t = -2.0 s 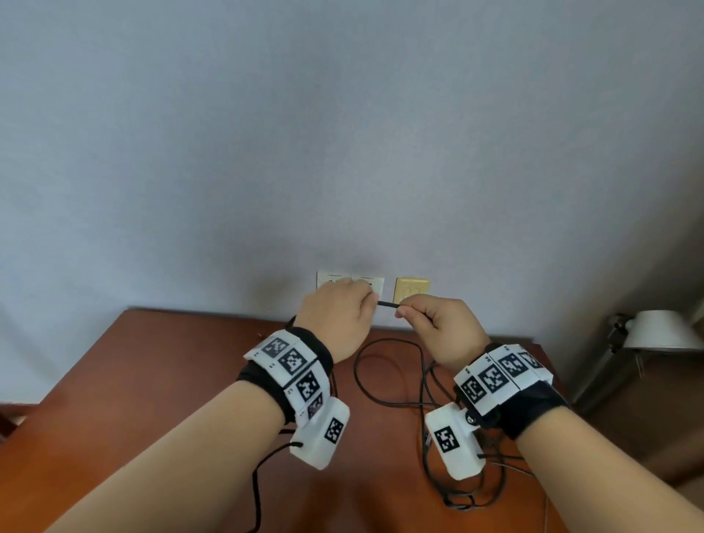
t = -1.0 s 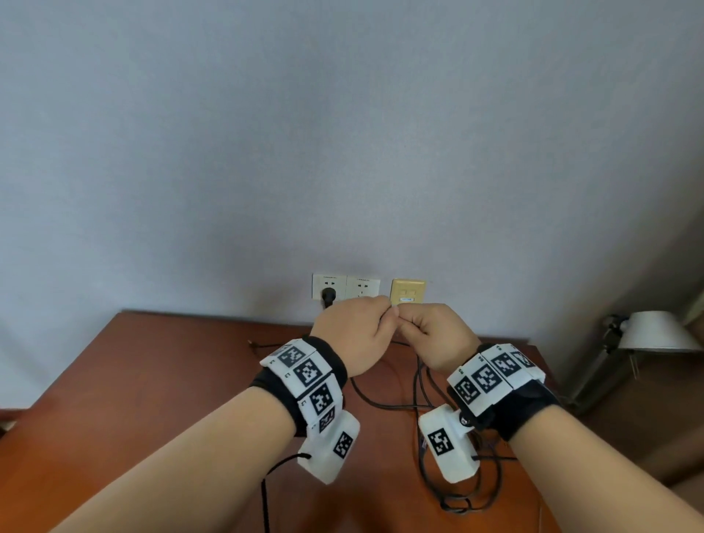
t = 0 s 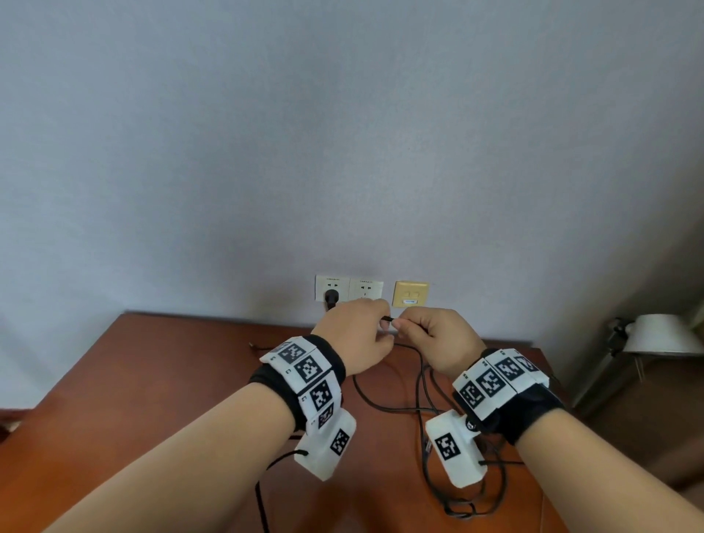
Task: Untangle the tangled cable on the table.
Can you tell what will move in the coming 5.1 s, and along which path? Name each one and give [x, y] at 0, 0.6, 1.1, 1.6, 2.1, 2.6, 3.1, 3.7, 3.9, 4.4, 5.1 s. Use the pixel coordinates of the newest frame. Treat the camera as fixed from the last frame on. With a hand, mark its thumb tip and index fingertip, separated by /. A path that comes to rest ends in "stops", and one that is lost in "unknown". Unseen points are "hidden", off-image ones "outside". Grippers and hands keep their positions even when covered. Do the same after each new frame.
long black cable: [389, 320] [386, 310] [390, 328] [388, 330] [386, 322] [396, 335] [388, 318] [391, 334] [389, 337] [387, 333] [393, 336]
left hand: [390, 329]/[381, 326] [353, 300]/[351, 299] [396, 333]/[382, 336] [370, 330]/[346, 334] [384, 330]/[384, 331] [399, 330]/[394, 328] [350, 305]/[347, 314] [372, 329]/[358, 340] [356, 332]/[349, 339] [399, 334]/[391, 339] [366, 333]/[366, 338]
right hand: [396, 319]/[401, 340] [428, 315]/[441, 338] [392, 323]/[398, 341] [414, 332]/[422, 350] [384, 324]/[390, 346] [407, 330]/[433, 356] [427, 329]/[439, 350] [419, 333]/[420, 353] [423, 337]/[430, 359] [396, 334]/[393, 349] [426, 339]/[426, 358]

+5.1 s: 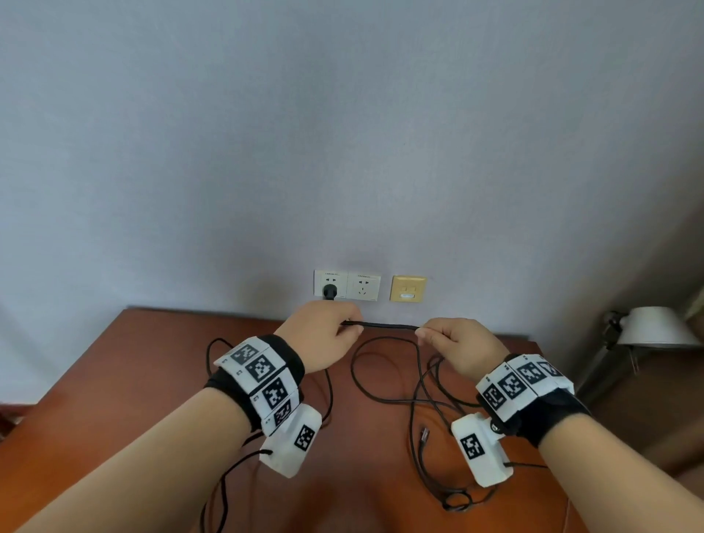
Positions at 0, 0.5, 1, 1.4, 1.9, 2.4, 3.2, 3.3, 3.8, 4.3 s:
long black cable: [387, 325] [387, 325] [388, 328] [382, 327] [387, 333] [385, 312] [377, 312] [373, 306] [378, 288] [376, 303]
left hand: [361, 322]/[361, 327] [393, 331]/[379, 335] [369, 321]/[343, 335] [385, 339]/[372, 334] [371, 331]/[344, 341] [376, 316]/[370, 316] [348, 311]/[329, 317] [334, 304]/[318, 308] [369, 290]/[360, 288] [359, 299]/[341, 309]
right hand: [419, 328]/[419, 346] [394, 324]/[405, 346] [412, 319]/[435, 349] [386, 326]/[378, 334] [409, 334]/[430, 354] [402, 315]/[395, 320] [406, 318]/[421, 335] [415, 315]/[428, 334] [393, 295]/[399, 313] [398, 304]/[399, 318]

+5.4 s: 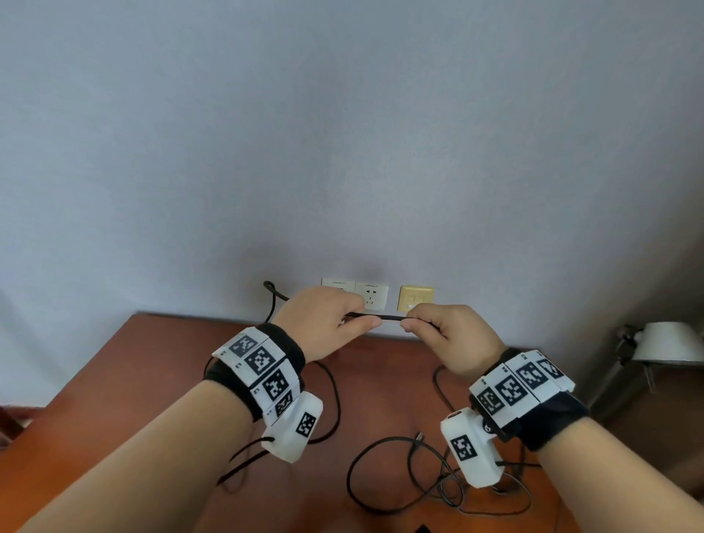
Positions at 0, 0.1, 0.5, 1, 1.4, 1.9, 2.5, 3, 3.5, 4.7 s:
long black cable: [391, 318] [390, 319] [385, 304] [389, 324] [385, 331] [391, 331] [387, 327] [379, 316] [389, 332] [386, 339]
left hand: [379, 315]/[347, 323] [369, 315]/[337, 326] [361, 316]/[350, 320] [388, 325]/[381, 328] [363, 326]/[350, 340] [403, 332]/[383, 339] [366, 323]/[348, 329] [360, 320]/[352, 327] [382, 330]/[369, 331] [387, 334]/[375, 333]
right hand: [403, 319]/[412, 337] [415, 321]/[421, 338] [419, 313]/[418, 325] [392, 323]/[398, 339] [403, 331]/[408, 344] [389, 337]/[389, 352] [405, 332]/[429, 346] [400, 323]/[408, 340] [393, 336]/[394, 346] [392, 343]/[383, 333]

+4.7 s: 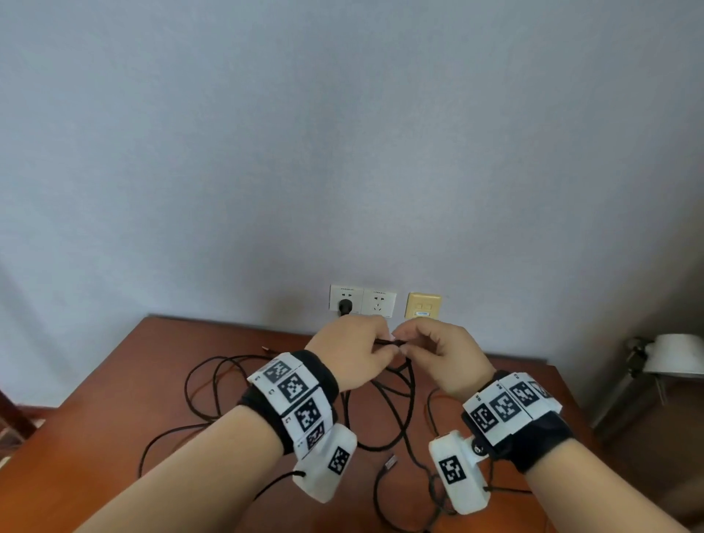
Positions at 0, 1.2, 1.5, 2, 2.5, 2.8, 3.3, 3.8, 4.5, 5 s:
long black cable: [396, 344] [396, 312] [400, 319] [409, 310] [404, 313] [404, 326] [396, 315] [390, 315] [391, 310] [385, 335]
left hand: [397, 340]/[385, 339] [385, 313]/[385, 320] [389, 311]/[387, 328] [383, 308]/[382, 319] [377, 323]/[387, 322] [370, 271]/[376, 290] [364, 269]/[371, 288] [369, 280]/[371, 299] [382, 291]/[383, 304] [354, 293]/[357, 307]
right hand: [402, 349]/[392, 338] [408, 326]/[406, 314] [409, 322]/[410, 325] [430, 314]/[423, 315] [425, 317]/[415, 314] [421, 343]/[414, 343] [402, 331]/[396, 327] [396, 320]/[396, 324] [390, 318]/[386, 304] [451, 302]/[450, 303]

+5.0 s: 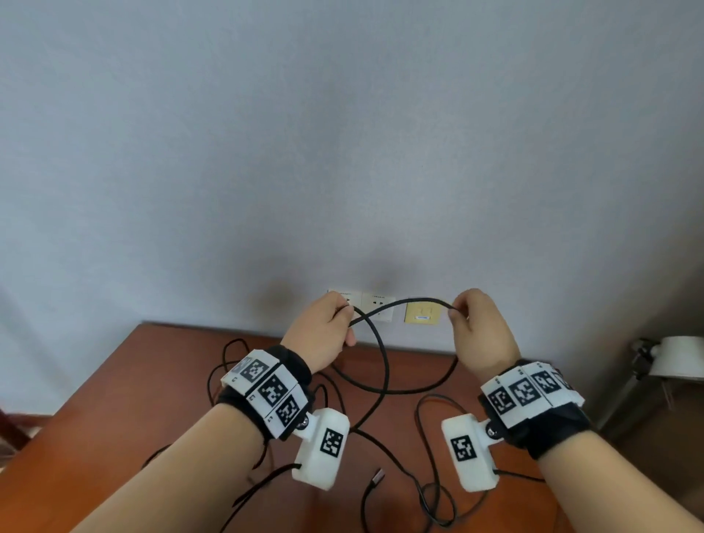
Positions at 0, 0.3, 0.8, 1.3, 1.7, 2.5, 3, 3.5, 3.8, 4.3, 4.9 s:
long black cable: [383, 346] [386, 326] [376, 343] [382, 329] [390, 320] [394, 329] [373, 337] [393, 324] [393, 341] [384, 342] [380, 345]
left hand: [350, 303]/[353, 317] [373, 309]/[375, 321] [354, 312]/[358, 323] [366, 308]/[365, 315] [373, 300]/[372, 310] [384, 304]/[384, 312] [346, 291]/[349, 305] [381, 302]/[381, 315] [367, 298]/[372, 312] [361, 305]/[362, 317] [366, 328]/[367, 344]
right hand: [452, 311]/[451, 311] [401, 337]/[393, 320] [445, 301]/[447, 303] [403, 330]/[393, 301] [409, 319]/[403, 316] [390, 328]/[387, 333] [461, 303]/[455, 304] [392, 329]/[391, 318] [434, 307]/[432, 311] [418, 331]/[412, 306] [467, 284]/[466, 291]

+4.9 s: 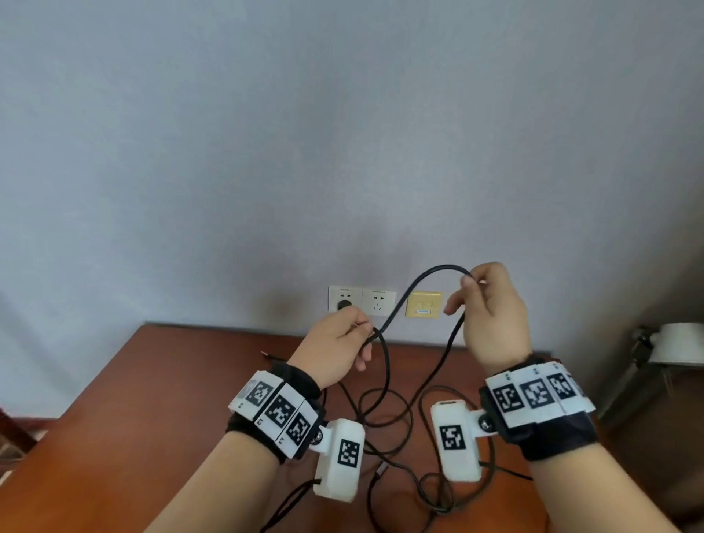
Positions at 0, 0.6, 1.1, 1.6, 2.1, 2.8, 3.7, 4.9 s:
long black cable: [383, 339] [388, 329] [385, 328] [368, 341] [383, 335] [380, 351] [384, 347] [389, 338]
left hand: [368, 322]/[370, 338] [371, 301]/[373, 315] [360, 299]/[364, 311] [339, 313]/[343, 324] [371, 312]/[374, 322] [333, 315]/[339, 331] [344, 302]/[354, 316] [360, 308]/[365, 323]
right hand: [467, 277]/[466, 284] [389, 338]/[377, 311] [398, 315]/[410, 318] [439, 311]/[455, 283] [378, 339]/[374, 327] [468, 271]/[468, 279] [404, 307]/[401, 315] [371, 342]/[368, 326]

